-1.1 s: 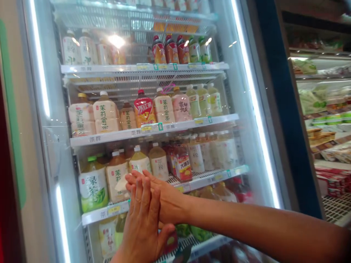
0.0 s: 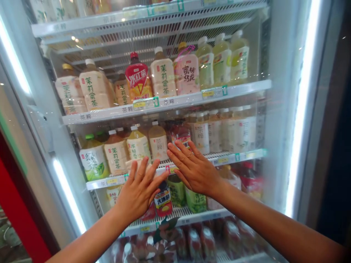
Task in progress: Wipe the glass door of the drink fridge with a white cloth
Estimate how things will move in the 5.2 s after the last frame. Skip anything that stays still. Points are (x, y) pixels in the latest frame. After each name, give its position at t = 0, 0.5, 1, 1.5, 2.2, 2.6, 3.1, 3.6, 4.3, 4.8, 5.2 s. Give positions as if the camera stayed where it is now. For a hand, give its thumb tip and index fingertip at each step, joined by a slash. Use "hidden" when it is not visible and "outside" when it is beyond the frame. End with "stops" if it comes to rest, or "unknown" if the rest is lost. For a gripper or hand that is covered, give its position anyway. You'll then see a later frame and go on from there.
white cloth: (136, 167) (130, 151) (131, 162) (142, 200) (131, 188) (135, 194) (134, 191) (101, 163) (109, 164) (133, 177) (149, 169)
left hand: (159, 183)/(169, 165) (153, 180)/(161, 160) (156, 187)/(160, 166) (160, 217)/(172, 202) (150, 205)/(157, 188) (153, 208)/(162, 195) (153, 207)/(165, 196) (133, 190)/(132, 172) (139, 197)/(144, 180) (150, 197)/(161, 181) (158, 191)/(175, 176)
right hand: (174, 170)/(168, 152) (174, 170)/(167, 152) (172, 174)/(166, 155) (171, 191)/(166, 167) (173, 195)/(169, 173) (172, 195)/(169, 173) unknown

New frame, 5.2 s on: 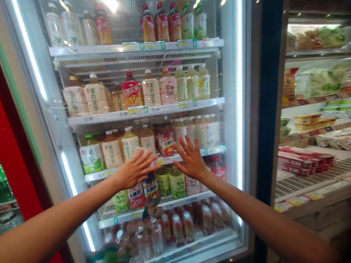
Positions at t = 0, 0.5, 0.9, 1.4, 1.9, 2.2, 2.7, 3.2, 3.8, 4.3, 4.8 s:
white cloth: (140, 156) (161, 156) (158, 134) (151, 147) (148, 176) (132, 170) (124, 193) (122, 181) (137, 183) (128, 153) (111, 138)
left hand: (147, 172)/(159, 160) (167, 177)/(177, 169) (166, 158)/(177, 150) (158, 168)/(168, 157) (151, 189)/(163, 182) (146, 182)/(150, 167) (137, 196)/(140, 182) (136, 198)/(143, 184) (142, 193)/(153, 181) (139, 176)/(149, 164) (133, 157)/(135, 140)
right hand: (172, 161)/(173, 145) (181, 156)/(184, 139) (180, 156)/(184, 139) (180, 156)/(183, 139) (179, 160)/(180, 143) (160, 179)/(161, 164) (157, 182)/(159, 168) (158, 182)/(159, 168) (158, 182)/(160, 167) (159, 182)/(160, 168) (162, 181)/(160, 166)

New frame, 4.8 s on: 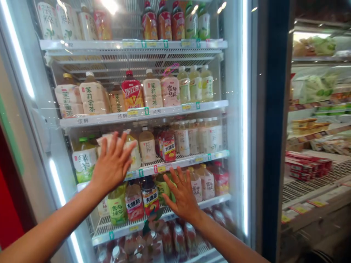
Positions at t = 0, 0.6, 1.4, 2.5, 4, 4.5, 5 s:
white cloth: (109, 143) (152, 130) (163, 117) (157, 118) (144, 135) (143, 147) (136, 179)
left hand: (133, 165)/(136, 146) (171, 155)/(179, 138) (176, 141)/(186, 124) (179, 144)/(184, 125) (164, 151)/(169, 130) (158, 163)/(164, 145) (151, 188)/(156, 170)
right hand: (165, 192)/(164, 175) (196, 153)/(203, 136) unknown

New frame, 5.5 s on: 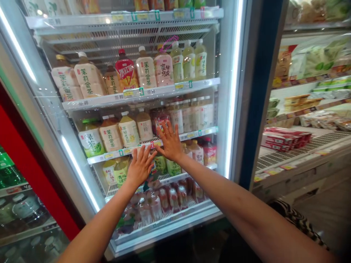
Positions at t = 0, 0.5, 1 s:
white cloth: (140, 153) (135, 157) (130, 152)
left hand: (154, 162)/(157, 149) (148, 163)/(151, 151) (143, 160)/(145, 147)

